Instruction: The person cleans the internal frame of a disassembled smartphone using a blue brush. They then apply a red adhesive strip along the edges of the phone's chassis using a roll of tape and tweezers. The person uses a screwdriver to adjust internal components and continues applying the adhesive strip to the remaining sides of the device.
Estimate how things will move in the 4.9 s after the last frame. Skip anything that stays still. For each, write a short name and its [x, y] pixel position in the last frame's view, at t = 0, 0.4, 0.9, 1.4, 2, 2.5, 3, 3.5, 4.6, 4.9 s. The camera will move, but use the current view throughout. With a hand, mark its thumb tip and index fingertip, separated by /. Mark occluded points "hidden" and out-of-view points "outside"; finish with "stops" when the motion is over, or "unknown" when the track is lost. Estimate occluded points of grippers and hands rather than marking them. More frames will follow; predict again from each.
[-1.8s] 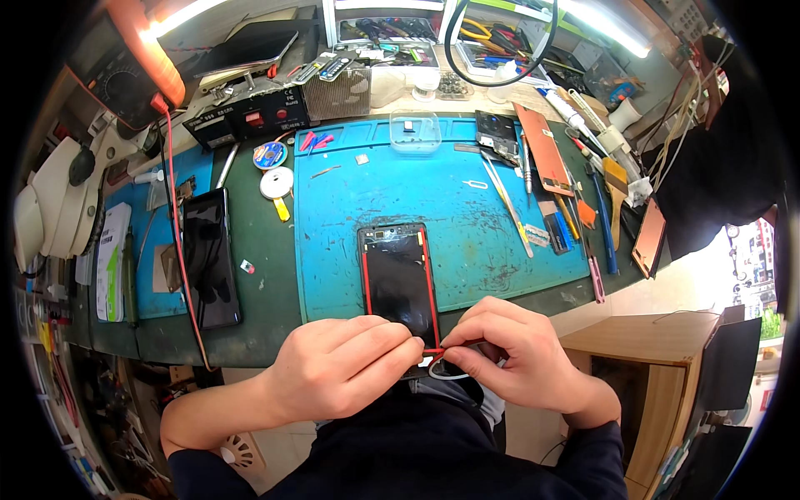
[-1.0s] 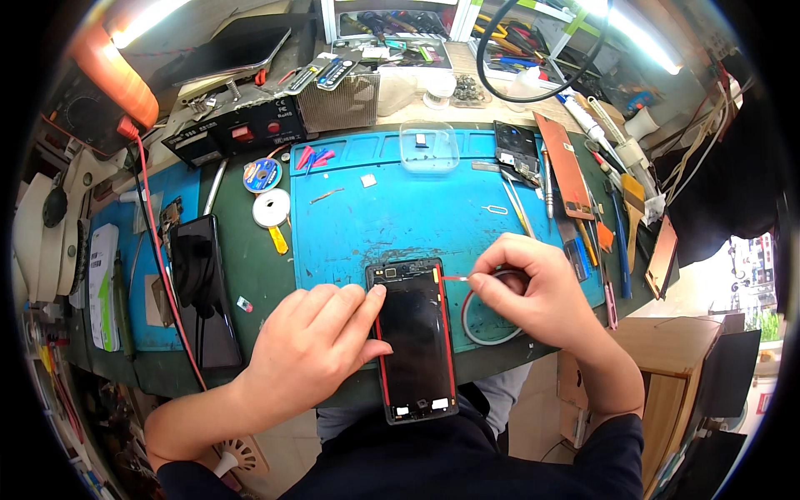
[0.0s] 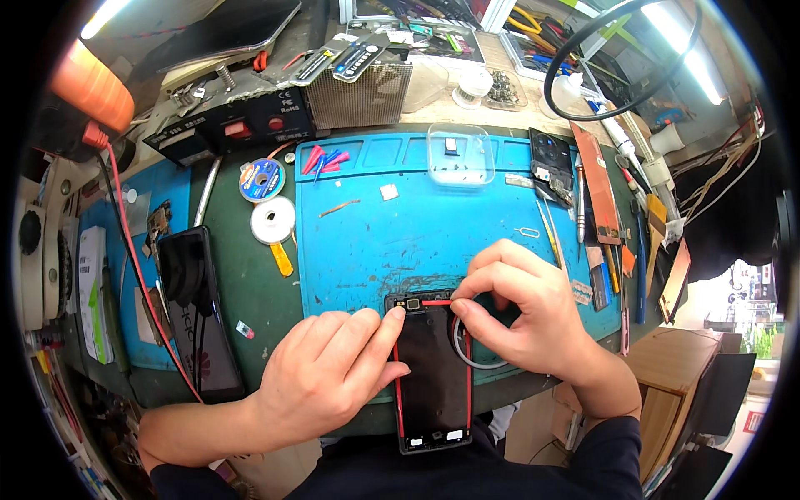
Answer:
thin roll of red adhesive tape: [489, 331] [490, 330] [498, 318] [500, 315] [488, 321] [515, 339] [520, 292] stops
green-handled screwdriver tool: [114, 322] [114, 322] [114, 322] [114, 322] [114, 322] [114, 322] [114, 322] [185, 428] [515, 350] [512, 348]
left hand: [386, 371]/[397, 315] [392, 376]/[412, 321] [385, 369]/[421, 316] [373, 361]/[422, 307] [374, 363]/[412, 302] [375, 376]/[351, 276] [120, 378]/[109, 368] [227, 445]/[198, 424] [421, 408]/[423, 331] [424, 411]/[424, 329]
right hand: [461, 305]/[467, 298] [461, 306]/[468, 298] [473, 291]/[481, 286] [474, 284]/[483, 280] [460, 288]/[468, 286] [526, 308]/[512, 278] [562, 249]/[567, 216] [388, 477]/[383, 442] [535, 391]/[527, 347] [534, 389]/[522, 344]

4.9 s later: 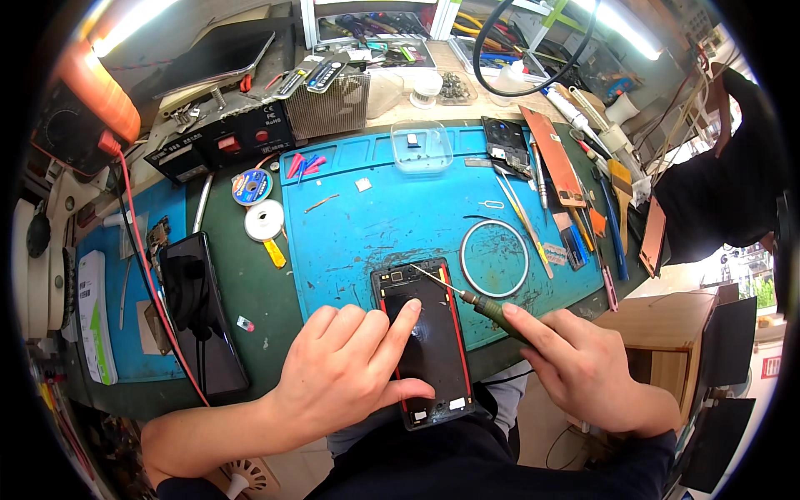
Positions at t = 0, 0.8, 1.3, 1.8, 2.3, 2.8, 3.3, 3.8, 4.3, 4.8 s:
green-handled screwdriver tool: [498, 314] [495, 319] [494, 317] [494, 318] [494, 317] [365, 436] [117, 367] [116, 343] stops
blue toothbrush: [616, 229] [616, 229] [616, 229] [616, 229] [616, 229] [616, 229] [616, 229] [631, 225] [479, 241] [444, 289]
left hand: [425, 391]/[411, 307] [424, 391]/[410, 307] [423, 393]/[409, 307] [420, 388]/[409, 307] [421, 393]/[410, 307] [388, 468]/[400, 421] [123, 376]/[106, 362] [111, 346]/[91, 334] [439, 440]/[418, 363] [439, 450]/[414, 368]
right hand: [529, 354]/[506, 307] [533, 359]/[504, 315] [533, 358]/[503, 316] [534, 361]/[503, 316] [527, 359]/[504, 314] [419, 473]/[385, 448] [595, 265]/[599, 255] [627, 232]/[633, 218] [538, 280]/[514, 244] [528, 314]/[491, 281]

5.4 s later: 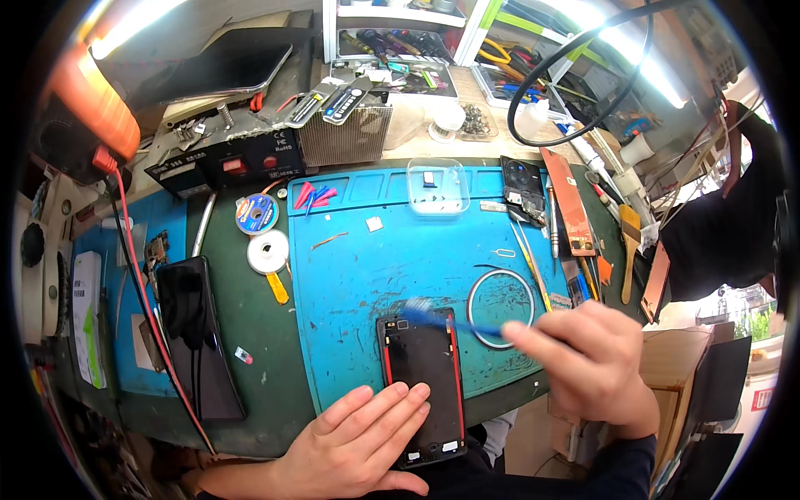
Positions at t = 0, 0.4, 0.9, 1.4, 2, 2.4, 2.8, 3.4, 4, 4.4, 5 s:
thin roll of red adhesive tape: [501, 309] [501, 309] [501, 309] [501, 309] [501, 309] [501, 309] [501, 309] [534, 356] [509, 350] [489, 362] [468, 348]
blue toothbrush: [472, 327] [481, 284] [499, 279] [491, 310] [647, 263] [618, 270] stops
right hand: [546, 350]/[514, 318] [549, 298]/[513, 281] [564, 290]/[536, 269] [551, 319]/[525, 300] [649, 293]/[656, 268] [611, 283]/[614, 265] [499, 282]/[474, 261] [553, 328]/[542, 325] [541, 349]/[528, 308] [479, 350]/[475, 337] [470, 340]/[461, 316]

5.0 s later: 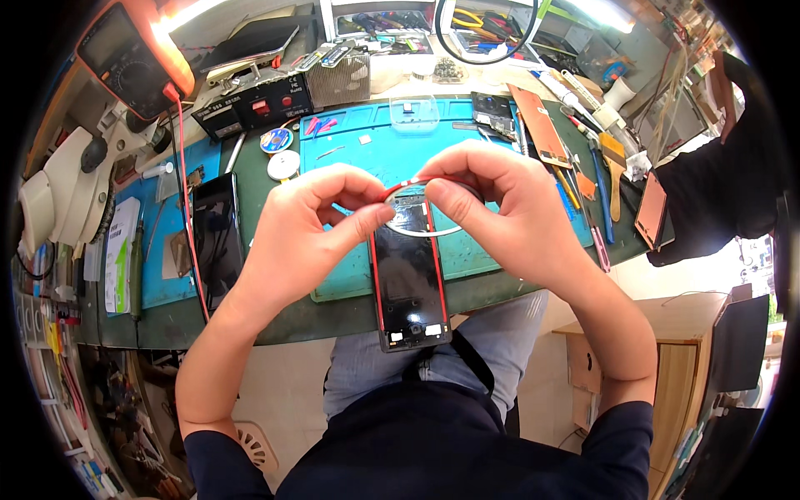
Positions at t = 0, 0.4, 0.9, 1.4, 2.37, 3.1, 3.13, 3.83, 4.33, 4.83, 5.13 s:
thin roll of red adhesive tape: [431, 207] [432, 199] [439, 211] [439, 235] [458, 234] [457, 241] stops
left hand: [386, 216]/[385, 200] [385, 201]/[383, 183] [378, 198]/[379, 182] [367, 199]/[373, 186] [379, 272]/[383, 205] [385, 296]/[387, 214] [385, 296]/[388, 215] [392, 294]/[389, 218] [391, 294]/[389, 221] [387, 290]/[392, 216] [384, 288]/[395, 214]
right hand: [428, 192]/[425, 183] [411, 174]/[413, 168] [415, 199]/[415, 189] [417, 209]/[417, 206] [425, 212]/[431, 209] stops

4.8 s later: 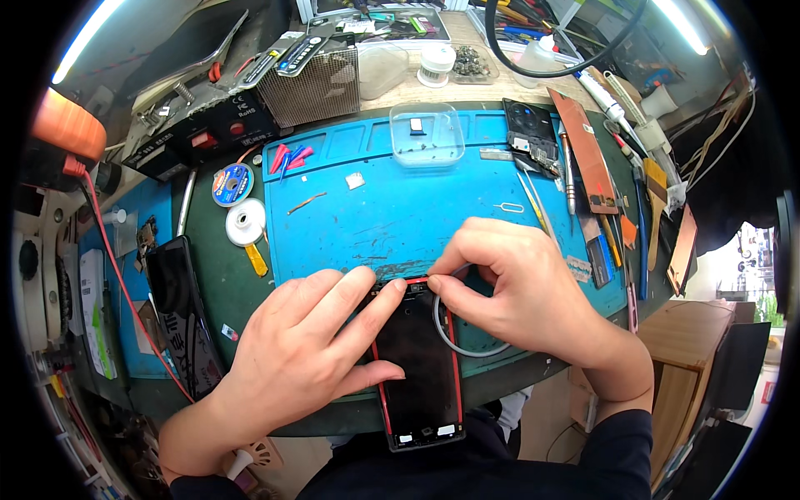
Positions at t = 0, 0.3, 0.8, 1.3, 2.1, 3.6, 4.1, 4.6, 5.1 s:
black smartphone chassis with red adhesive edges: [419, 364] [419, 365] [422, 366] [424, 382] [457, 327] [449, 341] stops
thin roll of red adhesive tape: [474, 314] [473, 312] [474, 308] [441, 276] [386, 224] [368, 222] [359, 217] [349, 211] [361, 213]
pink-handled thread snips: [631, 304] [631, 304] [631, 304] [631, 304] [631, 304] [434, 288] [432, 288] [440, 317] [423, 316]
left hand: [392, 375]/[395, 289] [389, 373]/[400, 288] [386, 370]/[397, 288] [385, 292]/[378, 254] [358, 273]/[353, 264] [353, 284]/[344, 267] unknown
right hand: [443, 283]/[453, 279] [442, 283]/[451, 279] [441, 282]/[447, 263] [400, 285]/[364, 251] [487, 398]/[469, 355] [436, 308]/[439, 266] [434, 305]/[436, 267] [444, 302]/[430, 262] [440, 302]/[423, 249]

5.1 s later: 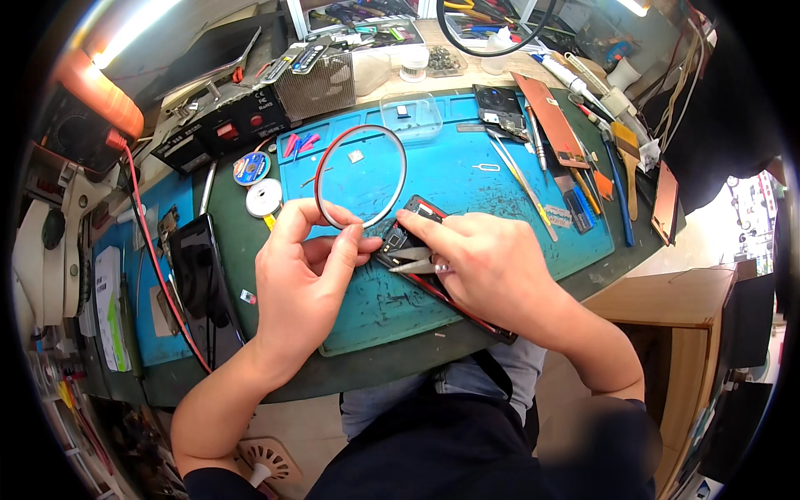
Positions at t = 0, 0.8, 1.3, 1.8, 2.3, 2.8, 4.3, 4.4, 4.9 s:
black smartphone chassis with red adhesive edges: [435, 272] [435, 272] [435, 272] [435, 272] [435, 272] [435, 272] [453, 291] stops
thin roll of red adhesive tape: [361, 179] [478, 352] [538, 323] [489, 348] [487, 349] [476, 360] [482, 238] stops
pink-handled thread snips: [421, 261] [559, 251] [559, 251] [559, 251] [559, 251] [559, 251] hidden hidden hidden
left hand: [352, 230]/[341, 218] [456, 363]/[473, 318] [446, 350]/[447, 310] [451, 353]/[446, 314] [452, 357]/[456, 334] [445, 361]/[451, 348] [401, 293]/[399, 229] [405, 298]/[401, 228] [409, 300]/[401, 230]
right hand: [437, 258]/[417, 210] [502, 348]/[491, 323] [540, 284]/[539, 276] [509, 326]/[505, 315] [488, 331]/[484, 323] [480, 353]/[476, 339] [452, 216]/[452, 211] [450, 218]/[453, 214] [447, 220]/[454, 214]

